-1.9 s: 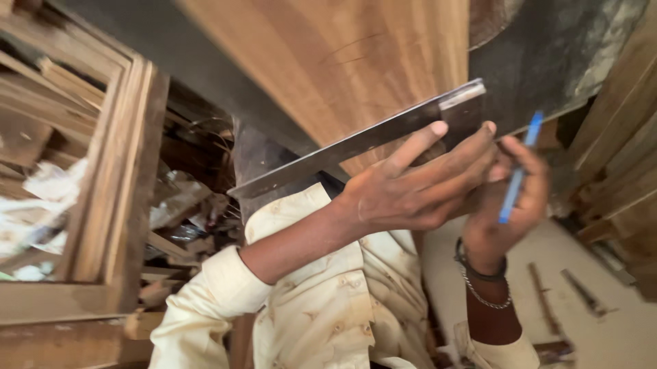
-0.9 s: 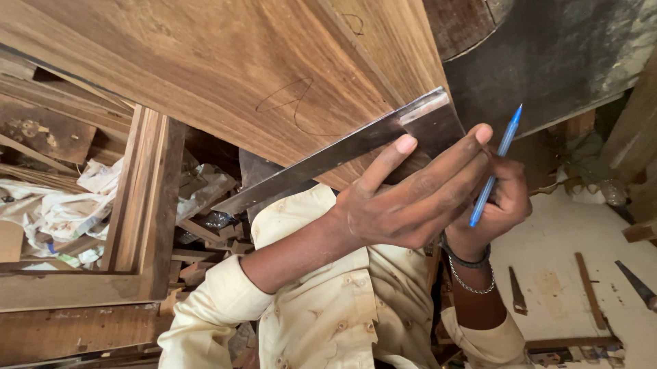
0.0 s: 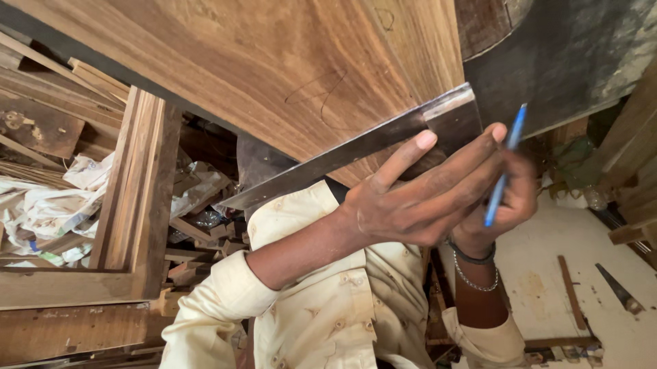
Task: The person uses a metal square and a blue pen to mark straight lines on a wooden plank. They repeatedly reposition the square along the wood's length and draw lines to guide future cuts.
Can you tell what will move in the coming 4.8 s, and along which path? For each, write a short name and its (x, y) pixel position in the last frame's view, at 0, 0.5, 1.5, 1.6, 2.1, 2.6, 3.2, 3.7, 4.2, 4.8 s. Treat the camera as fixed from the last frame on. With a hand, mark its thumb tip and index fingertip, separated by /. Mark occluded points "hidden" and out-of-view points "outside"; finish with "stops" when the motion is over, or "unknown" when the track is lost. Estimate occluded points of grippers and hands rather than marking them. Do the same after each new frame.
metal try square: (370, 142) (383, 136) (422, 123) (411, 131) (412, 128) (384, 138) (382, 140) (377, 137) (379, 134) (381, 127)
blue pen: (505, 166) (435, 249) (403, 210) (471, 196) (521, 187) (552, 165) (542, 160) (539, 162) (547, 163) (562, 160)
left hand: (470, 189)/(491, 162) (461, 175)/(496, 148) (478, 197)/(512, 170) (476, 191)/(505, 168) (485, 187)/(510, 169) (482, 189)/(511, 153) (495, 188)/(521, 169) (492, 183)/(512, 155) (492, 184)/(526, 153) (485, 178)/(518, 145)
right hand: (479, 178)/(500, 149) (421, 229)/(421, 197) (389, 195)/(374, 172) (443, 175)/(424, 148) (486, 159)/(473, 124) (514, 166)/(532, 139) (491, 172)/(524, 153) (479, 177)/(519, 153) (475, 185)/(525, 150) (515, 159)/(557, 138)

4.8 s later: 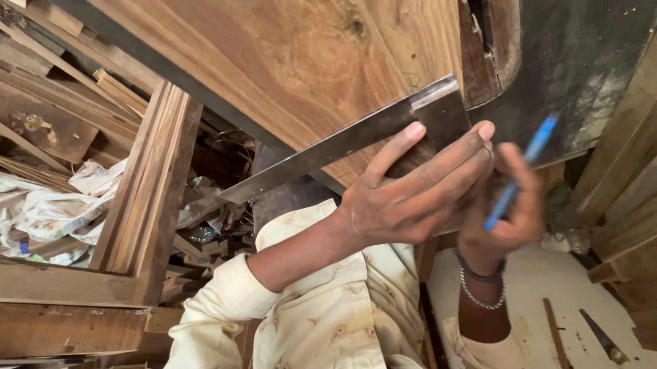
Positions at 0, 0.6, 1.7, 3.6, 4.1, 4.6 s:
metal try square: (361, 134) (398, 137) (389, 142) hidden (545, 172) (609, 88)
blue pen: (520, 172) (400, 220) (471, 199) (558, 261) (498, 251) (470, 270)
wooden plank with dark swirled grain: (282, 51) (282, 51) (282, 51) (282, 51) (374, 151) (363, 137)
left hand: (454, 183)/(481, 154) (470, 205)/(489, 178) (465, 209)/(479, 194) unknown
right hand: (481, 171)/(516, 153) (377, 205)/(384, 187) (452, 178)/(446, 160) (531, 257)/(543, 235) (479, 255)/(493, 224) (487, 264)/(474, 242)

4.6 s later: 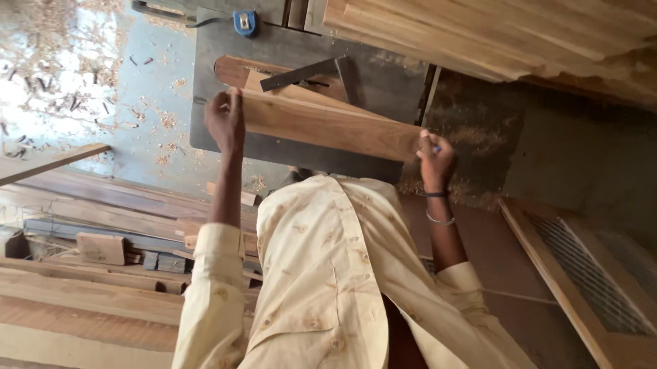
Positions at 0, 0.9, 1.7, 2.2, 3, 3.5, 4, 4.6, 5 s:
metal try square: (316, 70) (316, 70) (370, 50) (374, 24) (315, 68) (231, 81) (220, 79) (216, 86) (218, 95)
blue pen: (435, 150) (446, 142) (404, 32) outside (375, 54) (337, 50) (332, 67) (269, 77) (274, 76)
wooden plank with dark swirled grain: (328, 125) (332, 100) (339, 83) stops
left hand: (239, 91)/(232, 100) (250, 104)/(239, 93) (281, 140)/(278, 139) (343, 58)/(332, 38) (330, 112)/(330, 118) (286, 98)/(285, 103) (277, 98)/(279, 105) (278, 102)/(278, 101) (283, 103)/(279, 101)
right hand: (424, 134)/(427, 138) (426, 138)/(430, 136) (368, 42)/(386, 37) (371, 28)/(383, 9) (345, 73)/(356, 59) (323, 67)/(323, 51) (316, 63)/(322, 51) (263, 79)/(264, 75) (269, 79)/(268, 77)

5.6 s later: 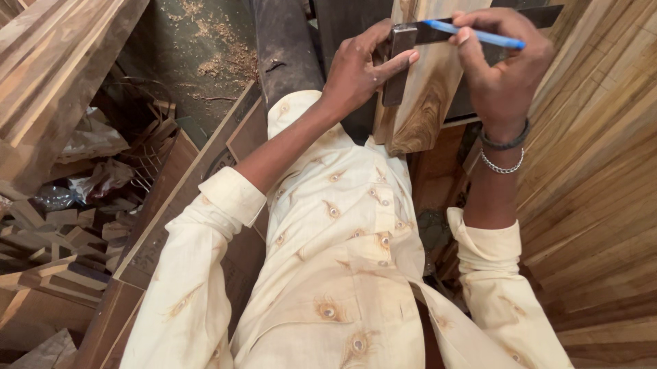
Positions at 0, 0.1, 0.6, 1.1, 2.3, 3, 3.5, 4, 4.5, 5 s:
metal try square: (436, 33) (434, 34) (435, 37) (446, 32) (434, 34) (429, 29) (446, 21) (408, 62) (409, 59) (410, 55)
blue pen: (472, 34) (471, 33) (478, 38) (514, 38) (477, 61) (468, 53) (535, 43) (528, 56) (523, 50) (520, 50)
left hand: (415, 57)/(404, 41) (415, 57)/(404, 38) (416, 58)/(397, 44) (417, 58)/(401, 43) (420, 50)/(399, 43) (419, 49)/(405, 31) (418, 43)/(403, 25) (429, 23)/(404, 20) (426, 18)/(405, 15) (422, 15)/(403, 22)
right hand: (467, 24)/(464, 16) (468, 26)/(465, 18) (468, 32)/(463, 23) (503, 32)/(500, 13) (479, 62)/(475, 37) (470, 51)/(467, 31) (530, 29)/(526, 13) (529, 54)/(534, 29) (519, 45)/(523, 18) (513, 42)/(514, 16)

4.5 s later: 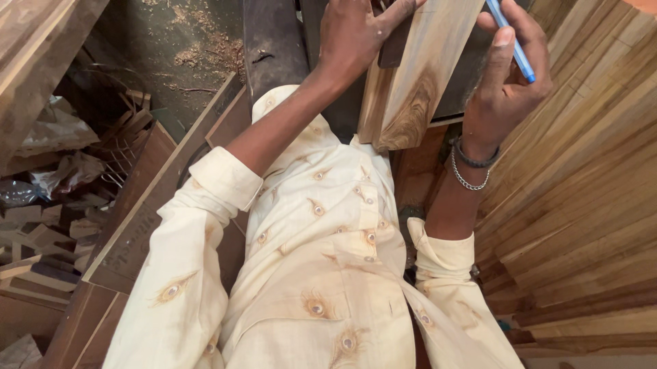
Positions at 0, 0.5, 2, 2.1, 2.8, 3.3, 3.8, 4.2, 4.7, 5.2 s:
metal try square: (393, 47) (395, 44) (396, 39) (395, 39) (392, 38) (387, 36) (439, 126) (486, 162) (480, 202) (486, 157)
blue pen: (511, 39) (508, 39) (497, 18) (498, 15) (560, 6) outside (508, 130) (501, 199) (497, 209) (467, 230)
left hand: (412, 3)/outside (407, 1)/(388, 8) outside/(388, 4) outside/(386, 4) outside outside (414, 126)/(404, 110) (462, 112)/(471, 103) (474, 229)/(493, 199) (451, 156)/(468, 169)
right hand: (508, 33)/(512, 4) (501, 30)/(503, 2) outside (479, 1)/(481, 1) outside/(524, 2) outside (501, 123)/(482, 121) (508, 177)/(482, 187) (500, 208)/(477, 205) (478, 226)/(465, 214)

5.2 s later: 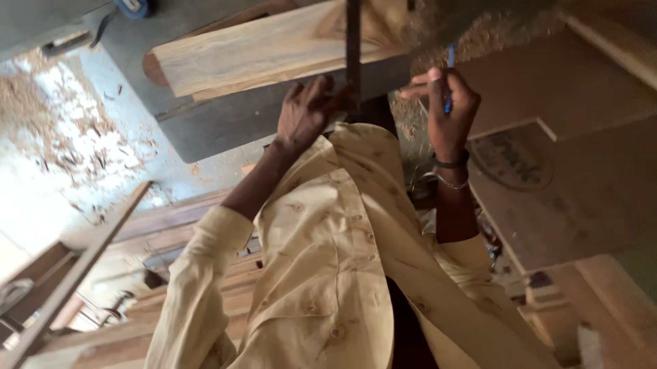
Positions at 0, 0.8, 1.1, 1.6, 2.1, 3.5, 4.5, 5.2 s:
metal try square: (353, 51) (351, 15) (347, 10) (348, 19) (347, 17) (347, 9) (352, 22) (349, 24)
blue pen: (450, 78) (447, 95) (436, 92) (423, 77) (411, 62) (373, 35) (392, 81) (393, 85)
left hand: (335, 106)/(353, 84) (346, 64)/(355, 48) (346, 67)/(357, 50) (345, 69)/(356, 52) (346, 66)/(355, 51) (340, 63)/(357, 53) (342, 61)/(357, 47) (342, 62)/(358, 48)
right hand: (433, 72)/(419, 82) (433, 86)/(421, 93) (426, 80)/(414, 79) (444, 85)/(427, 69) (415, 63)/(411, 44) (371, 33)/(369, 17) (391, 72)/(386, 65) (393, 76)/(389, 70)

